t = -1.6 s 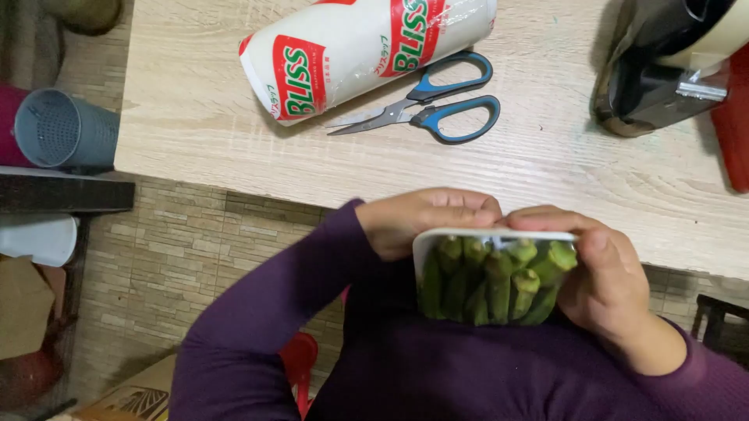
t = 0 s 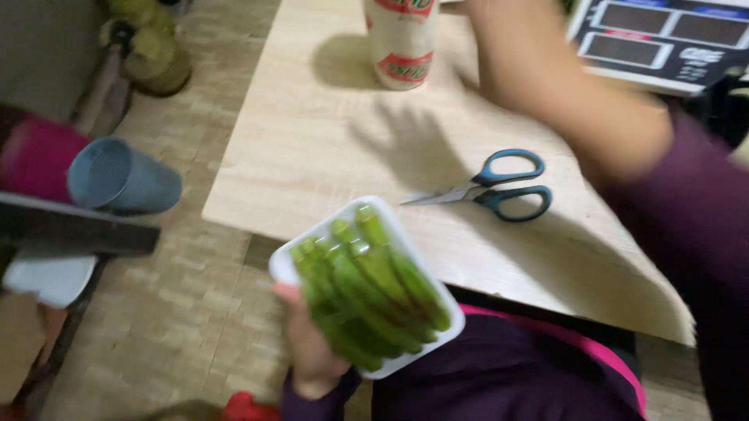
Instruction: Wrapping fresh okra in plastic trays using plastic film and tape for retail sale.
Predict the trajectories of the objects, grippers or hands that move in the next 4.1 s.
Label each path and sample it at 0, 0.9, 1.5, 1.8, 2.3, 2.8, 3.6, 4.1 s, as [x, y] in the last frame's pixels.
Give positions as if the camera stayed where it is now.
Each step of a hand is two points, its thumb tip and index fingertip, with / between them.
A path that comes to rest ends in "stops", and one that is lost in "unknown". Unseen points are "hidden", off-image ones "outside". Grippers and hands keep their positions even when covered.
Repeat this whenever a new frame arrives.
film-wrapped white tray of okra: [367, 288] [513, 191] [515, 170] stops
strip of clear tape: hidden hidden [728, 180] outside [707, 304] [683, 291] [706, 259] [549, 173]
left hand: [277, 284]/[345, 238] [569, 241]/[590, 198] [716, 208]/[699, 189] [717, 210]/[691, 188] [710, 209]/[685, 180] [726, 217]/[727, 213] [662, 243]/[675, 206] [439, 215]/[453, 160]

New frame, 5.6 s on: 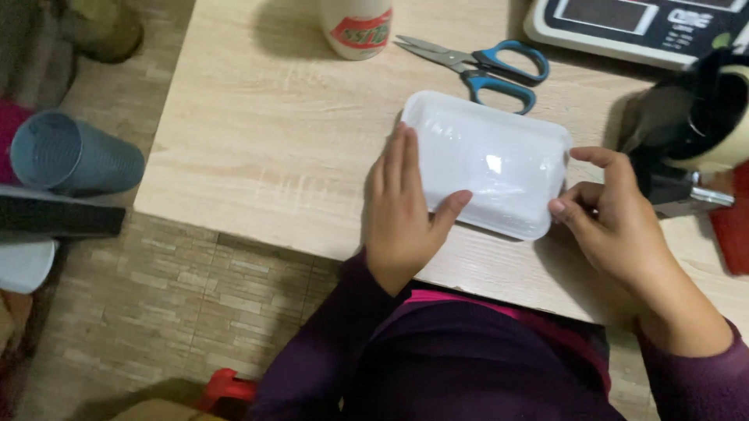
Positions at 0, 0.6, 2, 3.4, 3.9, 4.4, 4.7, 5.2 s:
film-wrapped white tray of okra: [485, 165] [467, 159] stops
strip of clear tape: hidden hidden [682, 284] [672, 275] [677, 269] [515, 112] [501, 102] [490, 111]
left hand: [467, 194]/[410, 131] [537, 238]/[487, 151] [685, 205]/[647, 186] [702, 189]/[707, 195] [678, 249]/[707, 217] [428, 120]/[450, 48] [408, 111]/[425, 60] [384, 112]/[422, 81]
right hand: [556, 204]/[578, 158] [715, 225]/outside [665, 393]/[646, 383] [670, 348]/[650, 353] [663, 329]/[654, 309] [576, 162]/[563, 195] [568, 136]/[571, 183] [555, 144]/[565, 188]

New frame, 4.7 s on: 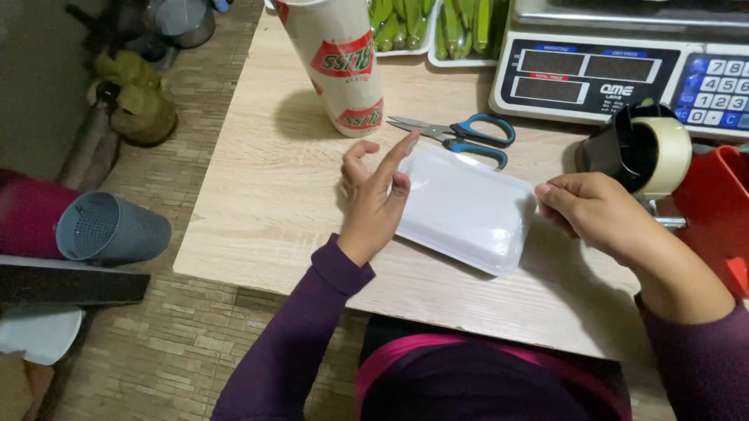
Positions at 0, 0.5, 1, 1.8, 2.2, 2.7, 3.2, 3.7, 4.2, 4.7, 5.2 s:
film-wrapped white tray of okra: [461, 208] [461, 208] [458, 204] [443, 209] [444, 206] [442, 205] [441, 205] [442, 205] [436, 204] stops
strip of clear tape: [477, 161] [471, 169] [468, 169] [450, 175] [454, 176] [453, 178] [453, 181] [457, 181] hidden hidden hidden
short strip of clear tape: hidden hidden hidden hidden hidden hidden hidden hidden hidden [655, 200] [652, 262]
left hand: [403, 174]/[414, 135] [384, 177]/[414, 149] [394, 179]/[414, 151] [348, 140]/[371, 157] [407, 155]/[392, 153] [394, 158]/[389, 149] [381, 165]/[389, 146] [391, 171]/[389, 147] [377, 169]/[370, 150] [647, 234]/[626, 220] [638, 237]/[619, 216]
right hand: [539, 184]/[548, 222] [530, 191]/[545, 227] [526, 191]/[545, 216] [512, 194]/[533, 215] [512, 193]/[530, 214] [518, 203]/[530, 223] [528, 212]/[527, 225] [527, 220]/[523, 216] [723, 223]/[717, 216] [669, 202]/[666, 207] [653, 302]/[646, 313]

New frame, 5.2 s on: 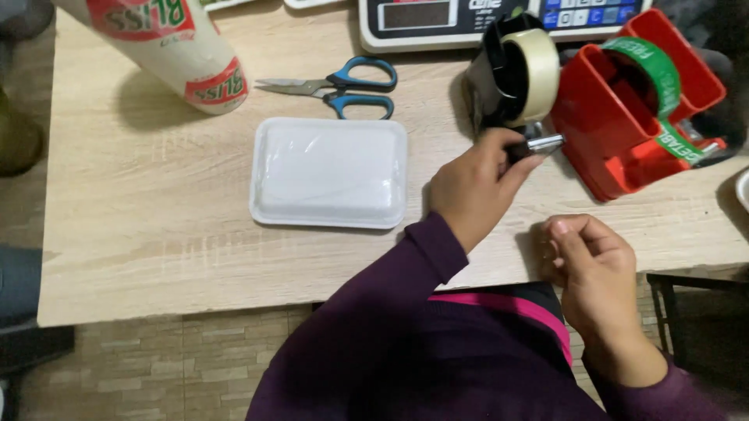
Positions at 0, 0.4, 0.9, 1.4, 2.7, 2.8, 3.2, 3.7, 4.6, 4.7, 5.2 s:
film-wrapped white tray of okra: [329, 173] [329, 173] [329, 173] [329, 173] [328, 181] [327, 181] [342, 178] [339, 177] outside outside outside
Bliss plastic film roll: [158, 37] [158, 37] [158, 37] [158, 37] [158, 37] [158, 37] [158, 37] [158, 37] [158, 37] [125, 2] outside
short strip of clear tape: [550, 185] [549, 196] [539, 206] [272, 165] [284, 168] [282, 169] [307, 144] hidden hidden hidden hidden
left hand: [530, 164]/[511, 145] [555, 160]/[562, 178] [527, 191]/[549, 188] [200, 238]/[233, 159] [207, 168]/[192, 153] [235, 175]/[201, 139] [301, 174]/[251, 134] [302, 180]/[249, 136] [91, 66]/[51, 40] [184, 69]/[106, 34] [94, 67]/outside
right hand: [557, 224]/[552, 236] [554, 222]/[552, 229] [544, 230]/[540, 238] [316, 167]/[313, 137] [307, 148]/[289, 145] [305, 150]/[290, 145] [325, 144]/[319, 122] [416, 184]/[430, 139] outside outside outside

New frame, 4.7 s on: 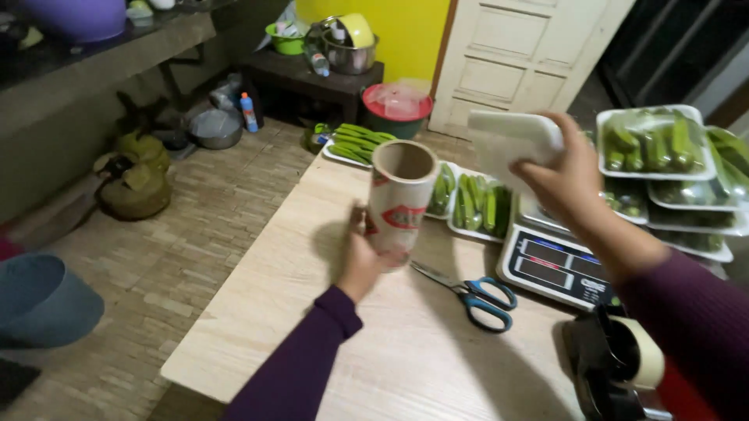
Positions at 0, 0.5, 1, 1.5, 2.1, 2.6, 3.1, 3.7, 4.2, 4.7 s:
film-wrapped white tray of okra: [517, 152] [465, 178] [468, 188] stops
Bliss plastic film roll: [398, 205] [289, 163] [238, 176] [228, 179] [231, 179] [197, 192] [212, 227] [191, 228] [193, 218] [412, 310]
unwrapped white tray of okra: [358, 146] [358, 146] [356, 147] [357, 148] [352, 146] [326, 158] [400, 279] [451, 325] [443, 321] [443, 321]
left hand: [393, 242]/[358, 206] [332, 215]/[276, 194] [301, 192]/[257, 200] [289, 184]/[252, 200] [290, 186]/[253, 201] [261, 190]/[219, 210] [213, 212]/[186, 235] [232, 213]/[183, 238] [239, 208]/[191, 226] [385, 395]/[340, 307]
right hand: [514, 171]/[534, 124] [453, 215]/[443, 182] [381, 162]/[394, 151] [383, 155]/[399, 160] [391, 159]/[402, 167] [360, 180]/[360, 183] [438, 317]/[426, 304] [484, 368]/[478, 354] [471, 348]/[458, 338] [562, 384]/[548, 335]

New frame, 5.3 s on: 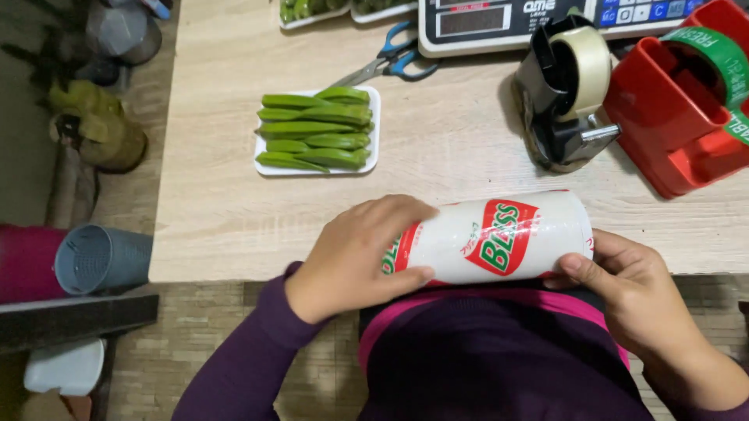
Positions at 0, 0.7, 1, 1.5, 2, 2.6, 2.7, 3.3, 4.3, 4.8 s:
Bliss plastic film roll: [482, 240] [497, 229] [495, 230] [494, 229] [492, 230] [492, 227] [491, 228] [492, 218] [487, 221] [492, 215]
left hand: [426, 275]/[430, 213] [412, 239]/[410, 244] [405, 230]/[407, 255] [390, 238]/[392, 248] [394, 234]/[387, 264] [387, 233]/[387, 261] [379, 240]/[387, 257] [384, 231]/[396, 246] [405, 245]/[399, 234] [410, 250]/[399, 227]
right hand: [566, 259]/[551, 251] [584, 245]/[569, 236] [581, 248]/[569, 238] [578, 242]/[563, 231] [577, 242]/[562, 232] [575, 241]/[562, 229] [574, 240]/[561, 230] [547, 239]/[563, 186] [463, 226]/[450, 208] [436, 247]/[417, 219]

